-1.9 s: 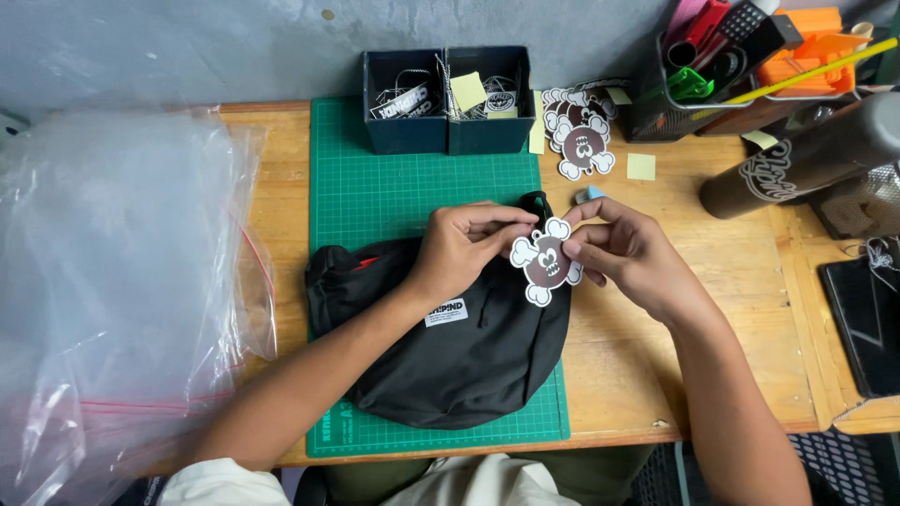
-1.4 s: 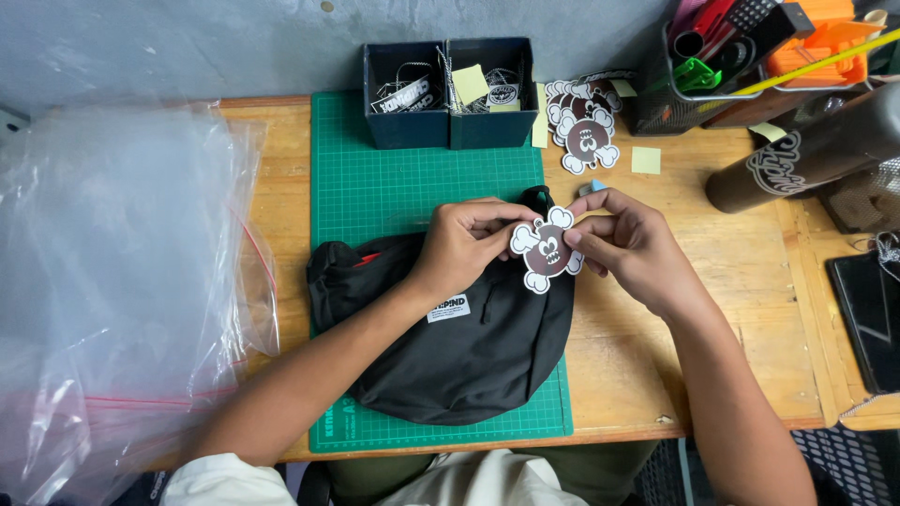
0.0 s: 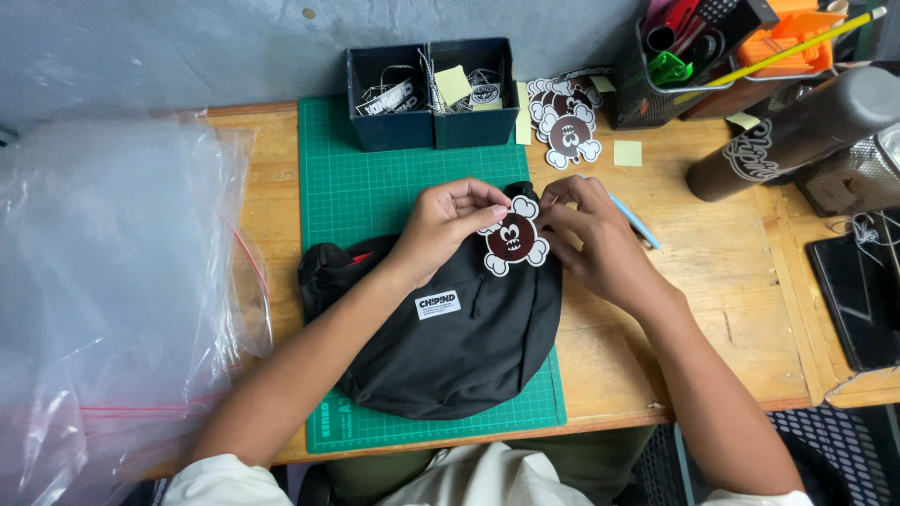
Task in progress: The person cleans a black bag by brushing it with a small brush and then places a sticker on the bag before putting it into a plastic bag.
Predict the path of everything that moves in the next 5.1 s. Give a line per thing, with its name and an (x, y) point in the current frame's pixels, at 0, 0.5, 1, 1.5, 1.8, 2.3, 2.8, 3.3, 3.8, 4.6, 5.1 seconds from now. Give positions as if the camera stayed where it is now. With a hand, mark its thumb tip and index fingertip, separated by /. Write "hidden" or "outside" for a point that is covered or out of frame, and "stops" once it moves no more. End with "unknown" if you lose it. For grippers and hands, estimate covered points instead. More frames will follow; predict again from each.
skull-and-crossbones tag: (512, 238) (516, 258) (516, 254) (517, 247) (526, 250) (509, 250) stops
left hand: (509, 212)/(508, 198) (519, 217)/(526, 213) (521, 214)/(519, 204) (524, 220)/(524, 213) (511, 201)/(529, 179) (519, 209)/(524, 192) (525, 214)/(536, 207) (521, 228)/(517, 230) (510, 218)/(514, 217) (509, 211)/(519, 214) (511, 213)/(520, 212)
right hand: (544, 236)/(538, 229) (533, 215)/(531, 210) (522, 218)/(526, 218) (522, 223)/(518, 217) (521, 220)/(520, 214) (526, 211)/(523, 206) (533, 206)/(530, 203) (523, 216)/(522, 214) stops

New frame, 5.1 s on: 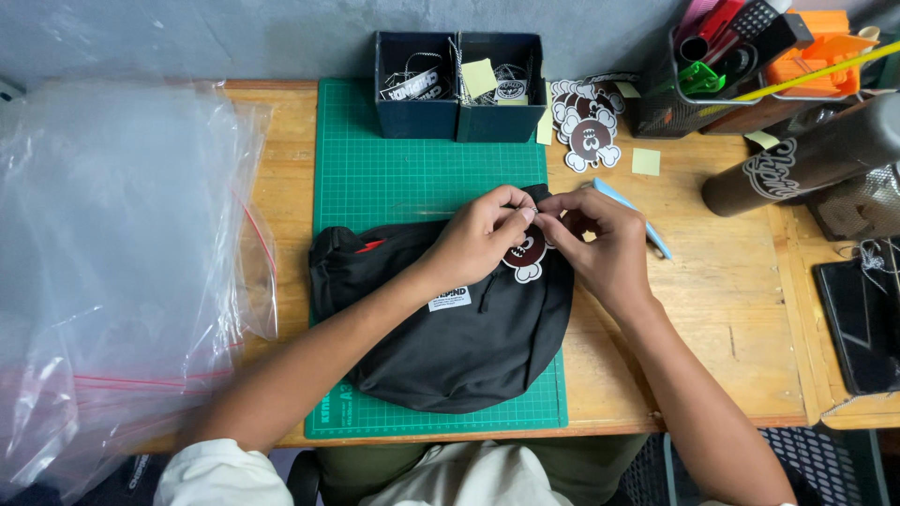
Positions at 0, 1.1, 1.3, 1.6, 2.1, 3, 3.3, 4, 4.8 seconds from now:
clear plastic zip bag: (135, 239) (135, 239) (135, 239) (135, 239) (135, 239) (135, 239) (148, 241) (164, 229) (287, 286)
left hand: (528, 212)/(536, 211) (528, 217)/(534, 210) (528, 210)/(534, 205) (524, 192)/(525, 192) (488, 163)/(487, 222) (141, 364)/(147, 395) outside/(23, 432) (17, 404)/outside (308, 310)/(248, 347)
right hand: (540, 216)/(544, 210) (536, 219)/(538, 219) (528, 222)/(536, 216) (531, 222)/(536, 219) (553, 222)/(555, 210) (390, 292)/(379, 250) (137, 366)/(137, 364) (146, 119)/(138, 123) (316, 314)/(315, 318)

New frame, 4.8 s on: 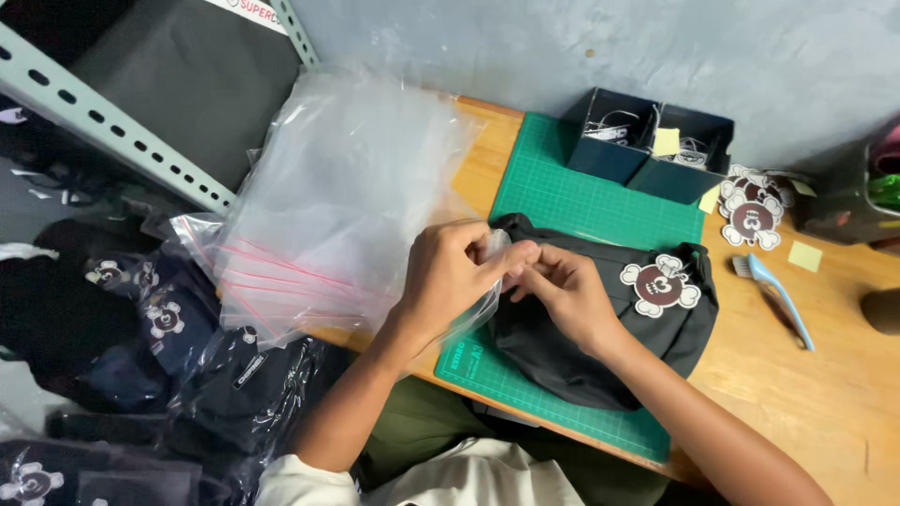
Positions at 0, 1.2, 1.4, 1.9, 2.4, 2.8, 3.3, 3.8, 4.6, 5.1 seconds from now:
skull-and-crossbones tag: (658, 285) (658, 285) (658, 285) (658, 285) (658, 285) (658, 285) (696, 335) (647, 331) (616, 327) (605, 329)
black fabric waist bag: (602, 318) (602, 318) (602, 318) (602, 318) (602, 318) (598, 315) (612, 364) (574, 324) (548, 301) (541, 294)
clear plastic zip bag: (443, 260) (435, 262) (430, 259) (433, 214) (420, 195) (406, 188) (416, 189) (439, 206) (445, 212) (442, 219)
left hand: (532, 254)/(474, 268) (512, 249)/(507, 261) (469, 218)/(468, 229) (496, 295)/(511, 306) (457, 260)/(488, 229) (462, 259)/(480, 229) (462, 262)/(495, 217) (454, 303)/(494, 291) (506, 359)/(485, 308) (523, 385)/(485, 314)
right hand: (506, 271)/(503, 274) (524, 256)/(515, 254) (542, 246)/(534, 248) (575, 221)/(566, 229) (560, 246)/(563, 241) (560, 283)/(581, 234) (580, 311)/(578, 315) (550, 254)/(543, 231) (573, 265)/(559, 229) (604, 284)/(595, 217)

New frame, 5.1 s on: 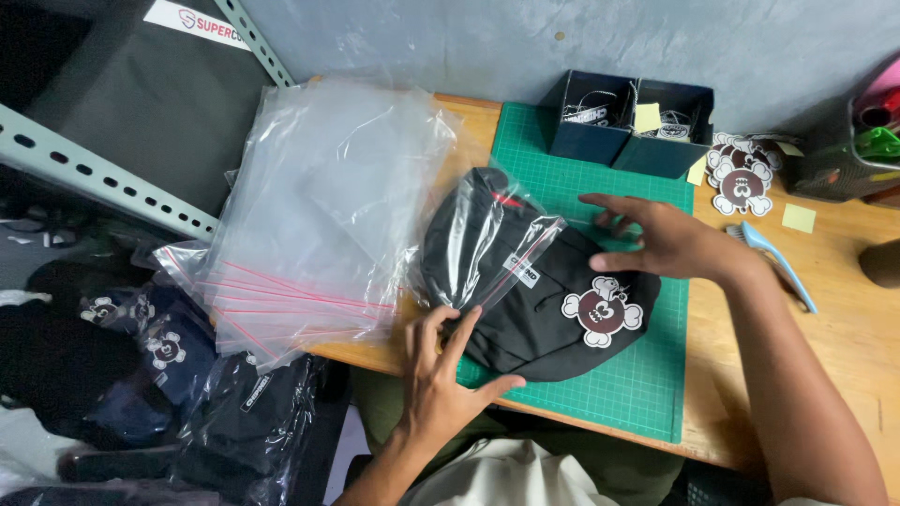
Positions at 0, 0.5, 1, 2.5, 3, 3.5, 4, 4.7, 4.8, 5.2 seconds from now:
skull-and-crossbones tag: (602, 311) (576, 308) (552, 298) (533, 285) (524, 269) (516, 253) (523, 242) (532, 245) stops
black fabric waist bag: (532, 284) (518, 271) (495, 259) (474, 220) (482, 221) (473, 210) (471, 212) stops
clear plastic zip bag: (429, 218) (429, 209) (438, 221) (446, 212) (464, 215) (459, 217) (468, 220) (478, 226) stops
left hand: (524, 377)/(478, 310) (503, 350)/(490, 322) (470, 335)/(457, 315) (551, 239)/(547, 236) (575, 269)/(576, 262) (466, 318)/(478, 314) (496, 328)/(510, 325) (529, 339)/(543, 329) (530, 340)/(542, 328) (539, 337)/(548, 326)
right hand: (595, 266)/(580, 200) (590, 293)/(578, 212) (567, 274)/(557, 242) (572, 260)/(572, 209) (581, 238)/(593, 197) (582, 238)/(582, 227) (560, 246)/(580, 226) (592, 234)/(595, 212) (609, 222)/(619, 204) (614, 214)/(613, 212)

